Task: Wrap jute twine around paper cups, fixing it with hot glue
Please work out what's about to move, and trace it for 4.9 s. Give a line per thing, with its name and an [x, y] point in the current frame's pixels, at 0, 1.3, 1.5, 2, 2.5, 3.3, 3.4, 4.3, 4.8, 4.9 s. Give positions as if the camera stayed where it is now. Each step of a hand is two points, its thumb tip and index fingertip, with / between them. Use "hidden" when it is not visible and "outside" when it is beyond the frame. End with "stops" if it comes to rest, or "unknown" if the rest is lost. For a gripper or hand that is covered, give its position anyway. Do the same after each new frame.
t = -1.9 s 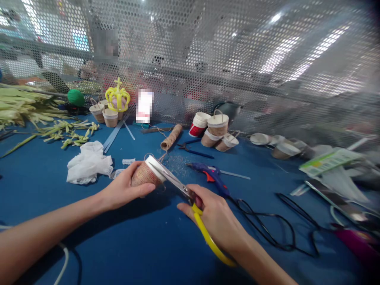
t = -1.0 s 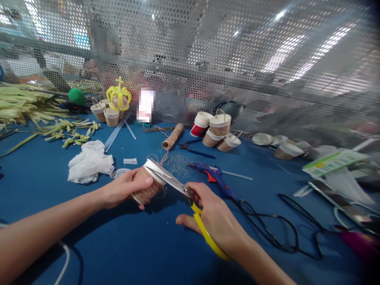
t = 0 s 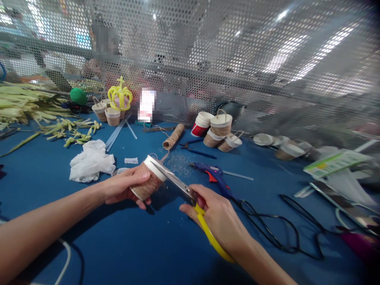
left hand: [151, 172]/[159, 174] [156, 181]/[159, 174] [157, 183]/[158, 176] [151, 174]/[157, 169] [154, 182]/[160, 179] [150, 175]/[158, 181] [151, 178]/[159, 181] [147, 175]/[158, 181] [154, 184]/[157, 179] [154, 183]/[157, 178]
right hand: [179, 205]/[188, 197] [176, 212]/[184, 192] [176, 210]/[184, 193] [179, 204]/[186, 198] [174, 213]/[183, 193] [176, 211]/[185, 194] [175, 212]/[184, 193] [176, 209]/[186, 198] stops

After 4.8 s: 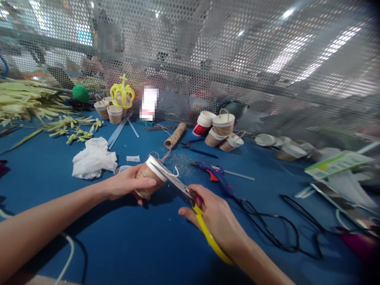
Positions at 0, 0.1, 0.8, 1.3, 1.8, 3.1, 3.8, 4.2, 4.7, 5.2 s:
white paper rim strip: [177, 174] [177, 174] [178, 169] [172, 175] [178, 173] [178, 171] [177, 167] [176, 168] [171, 163] [176, 161]

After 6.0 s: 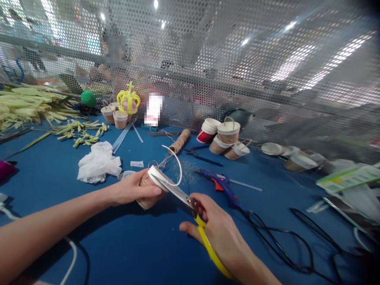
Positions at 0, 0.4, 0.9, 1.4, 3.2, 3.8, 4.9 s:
twine-wrapped paper cup: [153, 187] [152, 183] [150, 187] [152, 187] [145, 167] [146, 164] [157, 178]
red and yellow scissors: [195, 211] [197, 214] [197, 215] [194, 214] [215, 216] [190, 236] [190, 236]
white paper rim strip: [180, 165] [177, 164] [172, 162] [175, 164] [182, 188] [162, 186] hidden
left hand: [162, 190]/[165, 182] [162, 189]/[161, 178] [159, 187]/[164, 178] [163, 194]/[162, 175] [145, 159]/[151, 161] [144, 163]/[150, 154] [160, 195]/[160, 167]
right hand: [179, 222]/[188, 202] [180, 217]/[188, 207] [179, 219]/[189, 211] [178, 218]/[187, 207] [200, 237]/[201, 208] [174, 205]/[178, 201] [215, 213]/[207, 197]

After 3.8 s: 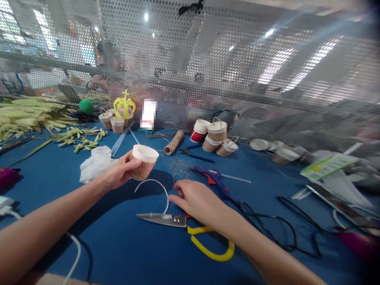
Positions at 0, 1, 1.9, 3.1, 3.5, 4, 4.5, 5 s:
twine-wrapped paper cup: [143, 162] [154, 174] [166, 187] [154, 176] [142, 157] [144, 161] [153, 175] [153, 179]
red and yellow scissors: [185, 223] [185, 223] [185, 223] [185, 223] [185, 225] [223, 221] [188, 191] [190, 194]
loose jute twine: [160, 151] [160, 151] [151, 161] [152, 199] [154, 203] stops
left hand: [142, 161]/[146, 154] [157, 188]/[156, 164] [145, 165]/[147, 159] [155, 170]/[158, 171] [143, 156]/[144, 151] [146, 160]/[146, 156] [155, 173]/[157, 169] [156, 179]/[159, 172]
right hand: [170, 198]/[174, 195] [202, 197]/[196, 185] [178, 182]/[178, 189] [193, 213]/[184, 201] [209, 240]/[182, 210] [208, 233]/[195, 209] [175, 207]/[183, 183] [177, 206]/[186, 189]

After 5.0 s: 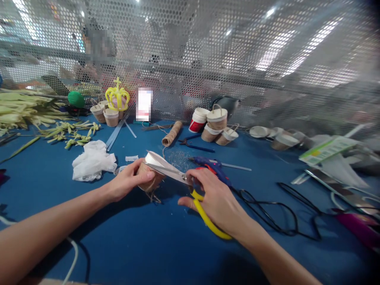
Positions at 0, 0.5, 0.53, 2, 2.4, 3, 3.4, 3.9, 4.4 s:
twine-wrapped paper cup: [151, 173] [152, 174] [152, 174] [153, 174] [152, 173] [152, 171] [152, 171] [153, 171] [142, 159]
red and yellow scissors: [191, 186] [192, 187] [192, 187] [195, 190] [195, 190] [196, 191] [197, 191] [197, 192] [207, 189]
left hand: [154, 173]/[157, 164] [154, 174]/[158, 164] [154, 174]/[158, 164] [154, 176]/[158, 166] [154, 177]/[157, 166] [155, 177]/[156, 163] [156, 178]/[153, 162] [157, 180]/[153, 162] [143, 154]/[147, 153]
right hand: [178, 199]/[186, 181] [179, 201]/[187, 181] [179, 201]/[187, 182] [179, 199]/[187, 185] [180, 199]/[187, 184] [181, 198]/[189, 188] [182, 198]/[190, 188] [183, 199]/[192, 192] [191, 195]/[198, 185]

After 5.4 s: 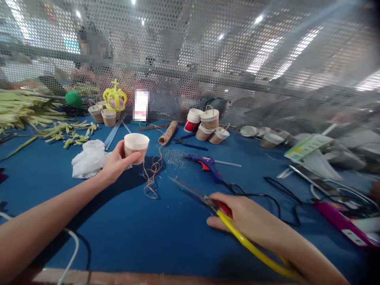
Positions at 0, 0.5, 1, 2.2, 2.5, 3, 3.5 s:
red and yellow scissors: [216, 208] [227, 203] [227, 197] [282, 200] stops
blue hot glue gun: [207, 164] [207, 164] [207, 164] [210, 162] [219, 158] [225, 158] [225, 158]
left hand: [140, 152]/[136, 141] [144, 160]/[136, 147] [156, 187]/[170, 177] [152, 184]/[152, 179] [177, 180]/[177, 167] [193, 198]/[186, 171] [181, 181]/[184, 168]
right hand: [206, 216]/[210, 209] [220, 213]/[221, 202] [222, 206]/[219, 194] [213, 168]/[217, 168] [221, 164]/[227, 166] [210, 169]/[208, 168] [208, 171]/[203, 171]

